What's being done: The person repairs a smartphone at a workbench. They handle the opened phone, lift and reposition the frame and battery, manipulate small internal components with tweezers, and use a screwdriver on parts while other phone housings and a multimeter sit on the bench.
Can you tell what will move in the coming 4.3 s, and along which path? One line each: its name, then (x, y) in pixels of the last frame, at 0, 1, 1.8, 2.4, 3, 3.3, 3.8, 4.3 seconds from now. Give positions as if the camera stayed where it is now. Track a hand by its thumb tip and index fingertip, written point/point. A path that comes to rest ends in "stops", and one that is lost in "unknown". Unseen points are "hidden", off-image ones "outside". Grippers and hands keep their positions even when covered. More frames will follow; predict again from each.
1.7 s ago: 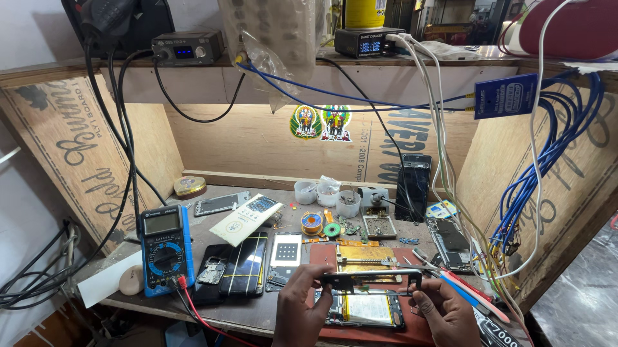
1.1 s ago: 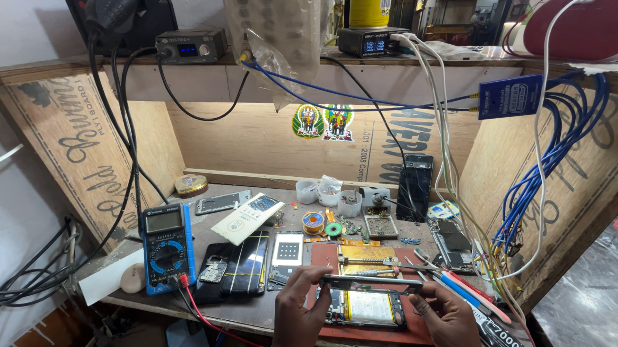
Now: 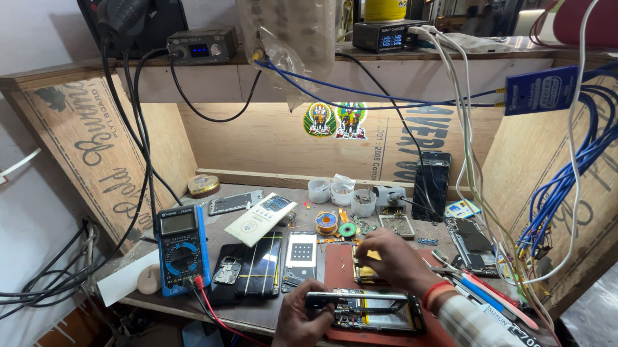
black phone mid-frame: (357, 307) (334, 305) (346, 302) (346, 305) (339, 301) stops
left hand: (331, 310)/(328, 302) (309, 312)/(311, 305) (323, 313)/(323, 309) (315, 316)/(315, 310) (308, 313)/(312, 302) (309, 308)/(311, 301) stops
right hand: (359, 261)/(361, 259) (351, 266)/(351, 259) (363, 311)/(356, 303) (346, 304)/(343, 300) (335, 300)/(344, 289) (330, 306)/(340, 290) (331, 301)/(338, 291) (333, 301)/(329, 295)

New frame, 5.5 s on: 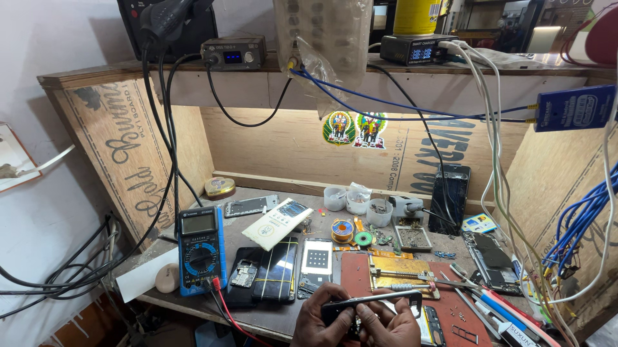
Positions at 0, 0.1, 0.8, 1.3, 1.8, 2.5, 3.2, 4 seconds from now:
right hand: (362, 306)/(375, 294) (362, 307)/(373, 294) (366, 311)/(374, 295) (370, 312)/(375, 295) (368, 315)/(375, 297) (366, 312)/(365, 301) (369, 308)/(368, 298) (365, 316)/(362, 300)

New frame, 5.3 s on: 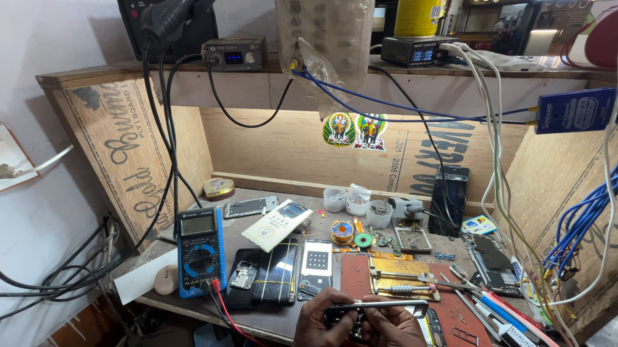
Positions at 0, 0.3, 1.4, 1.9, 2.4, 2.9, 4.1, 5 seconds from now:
black phone mid-frame: (376, 309) (375, 310) (379, 322) (379, 319) stops
left hand: (353, 314)/(350, 307) (353, 316)/(352, 308) (355, 325)/(351, 317) (358, 325)/(356, 313) (355, 321)/(354, 316) (352, 323)/(352, 320) (352, 322)/(350, 316) (352, 321)/(347, 316)
right hand: (370, 309)/(365, 297) (368, 312)/(363, 300) (368, 316)/(360, 310) stops

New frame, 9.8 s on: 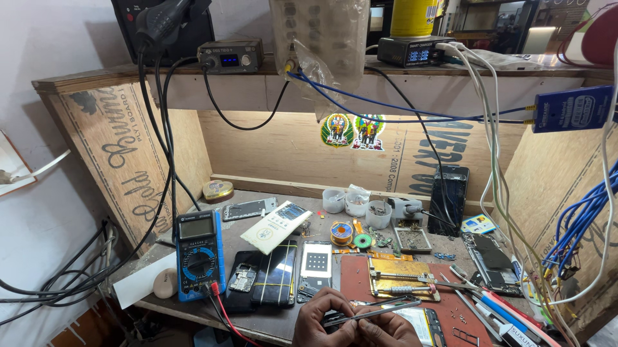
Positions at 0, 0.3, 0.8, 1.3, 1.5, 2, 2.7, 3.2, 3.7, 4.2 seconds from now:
right hand: (366, 320)/(358, 314) (368, 317)/(359, 314) (369, 314)/(360, 313) (370, 314)/(359, 312) (369, 317)/(359, 313) (369, 318)/(360, 313) (368, 316)/(363, 312) (367, 316)/(361, 307) (430, 315)/(432, 305) (369, 269)/(368, 265)

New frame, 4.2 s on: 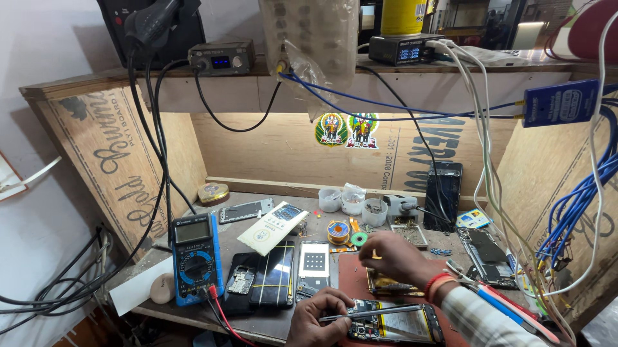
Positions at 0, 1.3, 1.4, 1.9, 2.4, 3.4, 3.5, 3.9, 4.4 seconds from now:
left hand: (345, 322)/(342, 320) (348, 333)/(346, 328) (349, 333)/(347, 327) (348, 336)/(348, 328) (346, 333)/(346, 325) (349, 329)/(345, 322) stops
right hand: (363, 263)/(363, 259) (366, 318)/(369, 307) (370, 319)/(367, 311) (365, 326)/(356, 313) (360, 322)/(350, 311) (360, 318)/(356, 305) (363, 320)/(358, 306) (368, 314)/(361, 303) (363, 317)/(354, 307)

